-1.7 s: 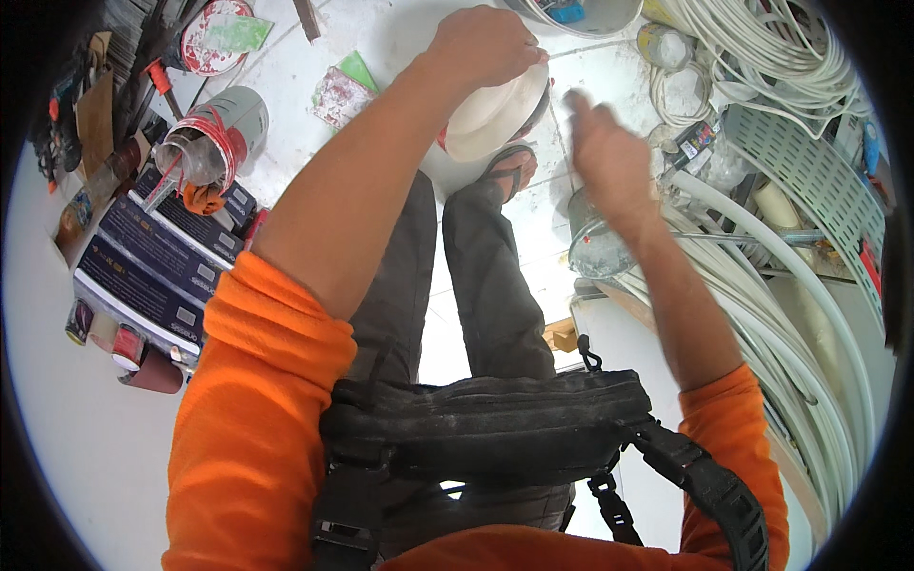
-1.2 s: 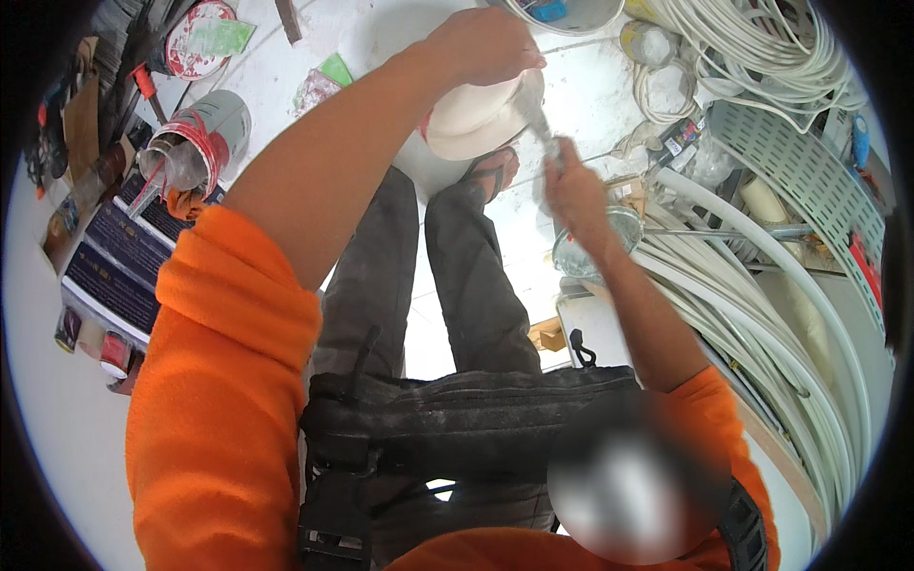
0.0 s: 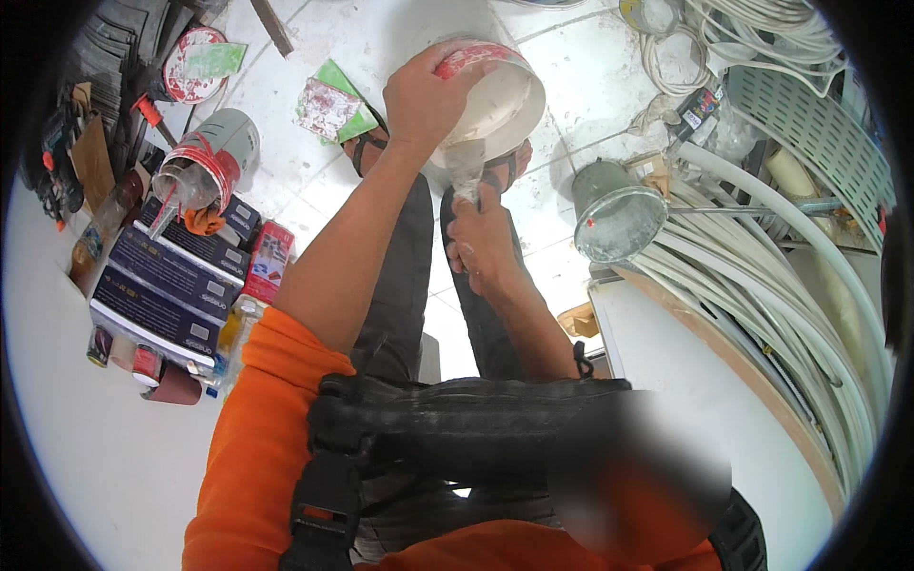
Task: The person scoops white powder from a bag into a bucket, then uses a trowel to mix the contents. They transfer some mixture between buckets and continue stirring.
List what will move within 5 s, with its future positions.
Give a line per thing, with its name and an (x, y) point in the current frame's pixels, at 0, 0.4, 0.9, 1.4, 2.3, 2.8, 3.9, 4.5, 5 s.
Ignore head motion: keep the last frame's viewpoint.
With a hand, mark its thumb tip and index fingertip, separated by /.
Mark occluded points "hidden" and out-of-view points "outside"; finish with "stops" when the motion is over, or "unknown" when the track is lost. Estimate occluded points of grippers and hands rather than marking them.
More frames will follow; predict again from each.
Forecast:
shallow red and white plastic tub: (486, 103) (481, 104) (466, 117) (455, 129) (479, 125) (476, 130) (472, 139) (472, 136) (426, 139)
metal putty knife: (466, 178) (463, 177) (523, 124) (534, 100) (498, 181) (543, 112) (530, 126) (453, 168) (486, 180)
left hand: (493, 66)/(470, 47) (482, 71)/(454, 53) (504, 57)/(459, 25) (497, 78)/(491, 59) (495, 76)/(480, 52) (493, 81)/(479, 69) (489, 74)/(478, 77) (474, 74)/(470, 70) (385, 116)/(374, 86)
right hand: (466, 202)/(469, 189) (460, 206)/(461, 192) (545, 165)/(541, 138) (571, 139)/(549, 102) (501, 205)/(500, 196) (541, 158)/(551, 122) (542, 152)/(529, 129) (472, 219)/(464, 181) (488, 225)/(483, 185)

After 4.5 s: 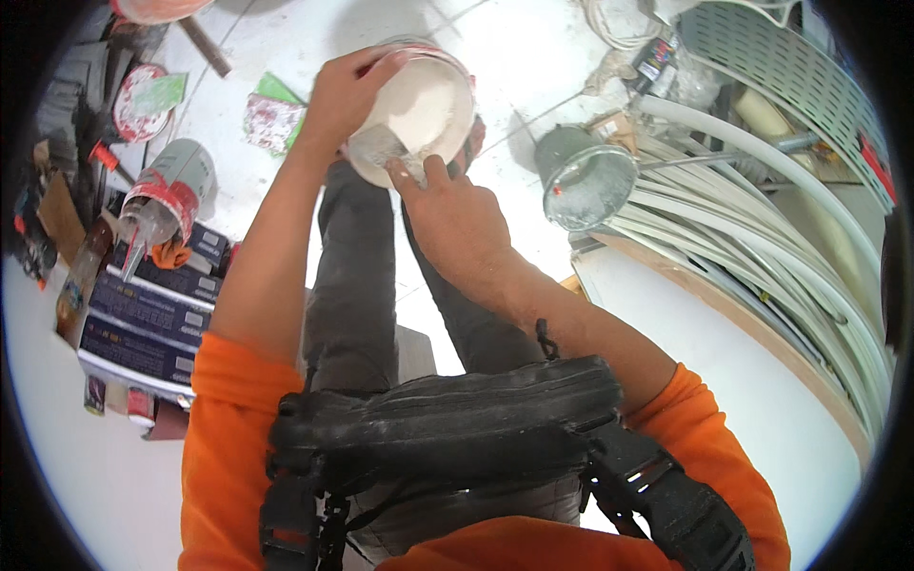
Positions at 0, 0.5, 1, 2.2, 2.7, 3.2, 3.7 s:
shallow red and white plastic tub: (411, 118) (361, 129) (397, 137) (369, 159) (339, 146) (378, 150) (398, 131)
metal putty knife: (394, 154) (434, 161) (484, 185) (435, 130) (411, 111) (441, 125) (454, 109)
left hand: (402, 55)/(400, 53) (315, 114)/(301, 87) (417, 211)/(394, 188) (347, 205)/(329, 179) (302, 132)/(292, 107) (335, 117)/(332, 101) (349, 111)/(341, 98)
right hand: (422, 203)/(408, 166) (443, 207)/(431, 166) (488, 214)/(489, 182) (450, 159)/(444, 133) (435, 138)/(409, 108) (462, 135)/(450, 109) (470, 130)/(468, 104)

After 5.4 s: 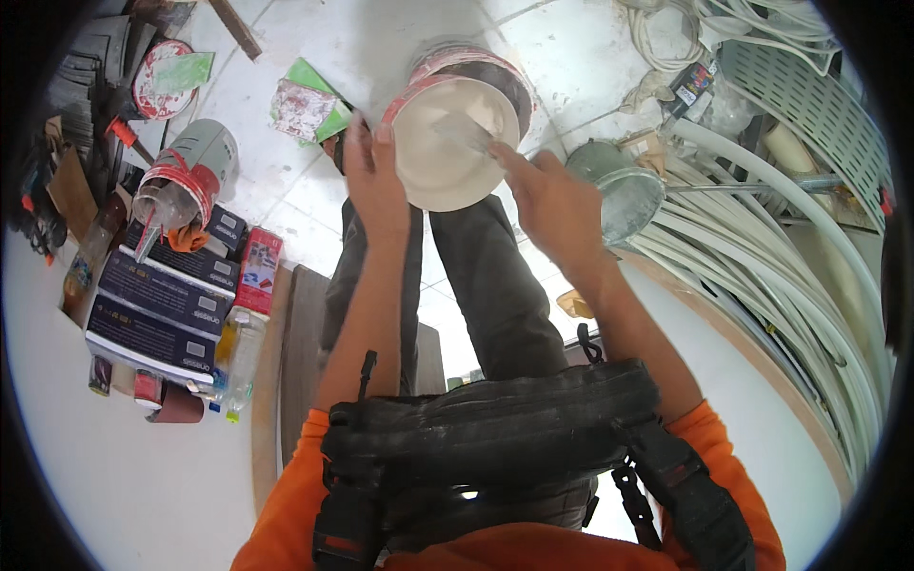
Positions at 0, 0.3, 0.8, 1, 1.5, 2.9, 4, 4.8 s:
shallow red and white plastic tub: (453, 143) (448, 135) (446, 136) (442, 137) (429, 128) (434, 129) (443, 131) (450, 132)
metal putty knife: (477, 138) (445, 114) (440, 113) (501, 128) (458, 164) (444, 156) (436, 112) (467, 108)
left hand: (371, 128)/(374, 112) (388, 93)/(392, 83) (379, 91)/(393, 85) (364, 104)/(366, 92) (338, 109)/(356, 96) (368, 87)/(372, 77) (364, 85)/(378, 96) (364, 84)/(375, 92)
right hand: (518, 184)/(502, 150) (498, 145)/(461, 121) (492, 146)/(472, 117) (518, 159)/(509, 130) (489, 201)/(474, 169) (486, 198)/(466, 165) (477, 145)/(462, 116) (489, 145)/(485, 114)

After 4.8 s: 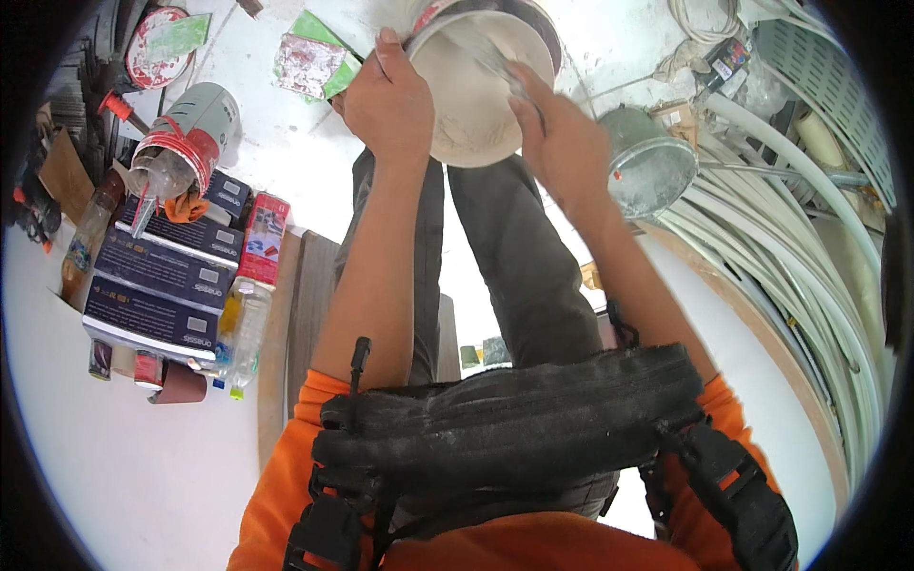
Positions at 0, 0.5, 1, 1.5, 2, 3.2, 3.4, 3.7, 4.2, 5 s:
shallow red and white plastic tub: (477, 89) (477, 92) (477, 87) (488, 86) (495, 90) (490, 99) (508, 81) (497, 82) (442, 56) (456, 71)
metal putty knife: (497, 64) (530, 81) (516, 75) (542, 82) (477, 100) (579, 145) (603, 165) (595, 162) (687, 105) (536, 65)
left hand: (379, 32)/(391, 44) (376, 36)/(388, 51) (385, 40)/(396, 49) (399, 40)/(409, 45) (426, 67)/(409, 51) (467, 81)/(432, 69) (515, 157)/(472, 117) (509, 160)/(516, 133) (376, 107)/(359, 85) (414, 93)/(383, 54)
right hand: (522, 106)/(517, 72) (539, 103)/(537, 78) (538, 106)/(537, 75) (535, 113)/(540, 83) (500, 153)/(496, 112) (578, 168)/(576, 136) (599, 195)/(602, 165) (594, 193)/(592, 167) (666, 147)/(655, 116) (548, 100)/(546, 66)

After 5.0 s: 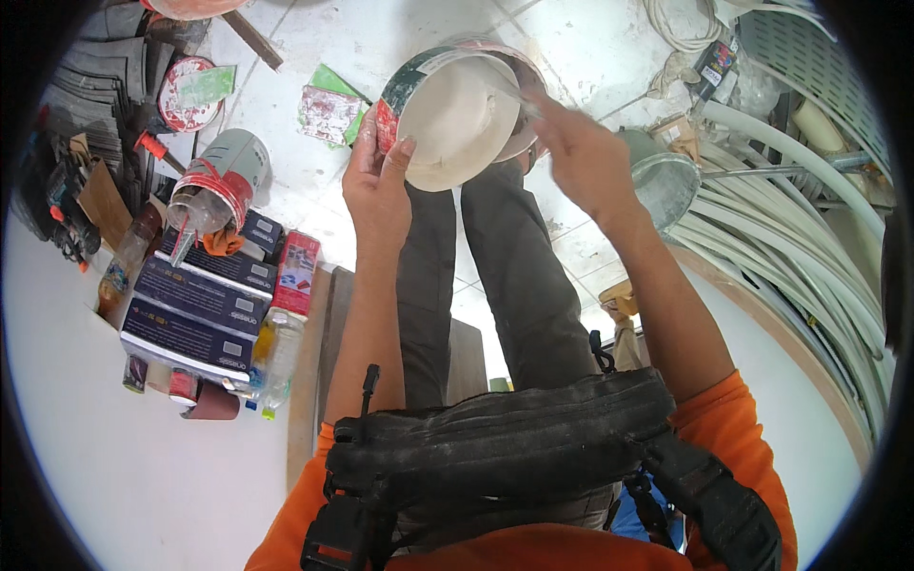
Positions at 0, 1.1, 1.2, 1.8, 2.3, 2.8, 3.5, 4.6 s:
shallow red and white plastic tub: (450, 117) (471, 126) (474, 126) (482, 124) (487, 130) (486, 130) (485, 132) (482, 139)
metal putty knife: (520, 103) (491, 112) (503, 118) (531, 129) (540, 137) (533, 147) (519, 195) (484, 206)
left hand: (415, 140)/(387, 106) (435, 129)/(427, 122) (433, 130)/(426, 125) (436, 127)/(427, 126) (448, 131)/(438, 126) (447, 129)/(436, 122) (448, 121)/(439, 111) (435, 117)/(430, 104)
right hand: (532, 134)/(529, 101) (508, 150)/(504, 120) (513, 146)/(509, 117) (539, 158)/(538, 141) (545, 159)/(538, 148) (537, 161)/(537, 147) (519, 208)/(512, 199) (499, 221)/(495, 205)

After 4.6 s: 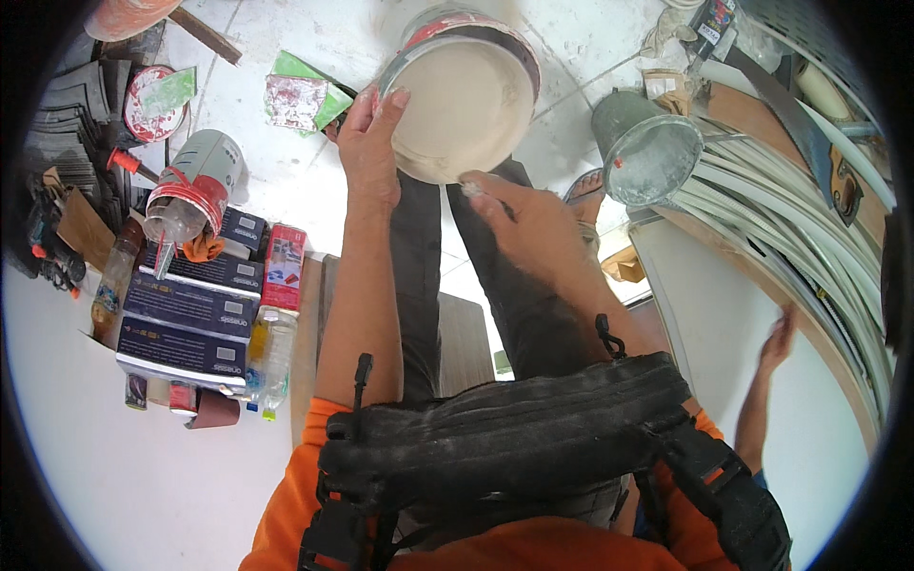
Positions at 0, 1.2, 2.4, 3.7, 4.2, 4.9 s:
shallow red and white plastic tub: (457, 108) (468, 108) (336, 68) (519, 117) (416, 154) (411, 156)
metal putty knife: (466, 183) (562, 142) (591, 77) (600, 80) (418, 277) (398, 150)
left hand: (400, 89)/(397, 76) (470, 182)/(441, 159) (357, 135)/(313, 131) (376, 156)/(371, 126) (333, 149)/(359, 126) (352, 135)/(360, 110)
right hand: (483, 199)/(478, 180) (556, 172)/(557, 150) (578, 108)/(589, 85) (587, 99)/(562, 87) (452, 233)/(455, 221) (462, 196)/(429, 156)

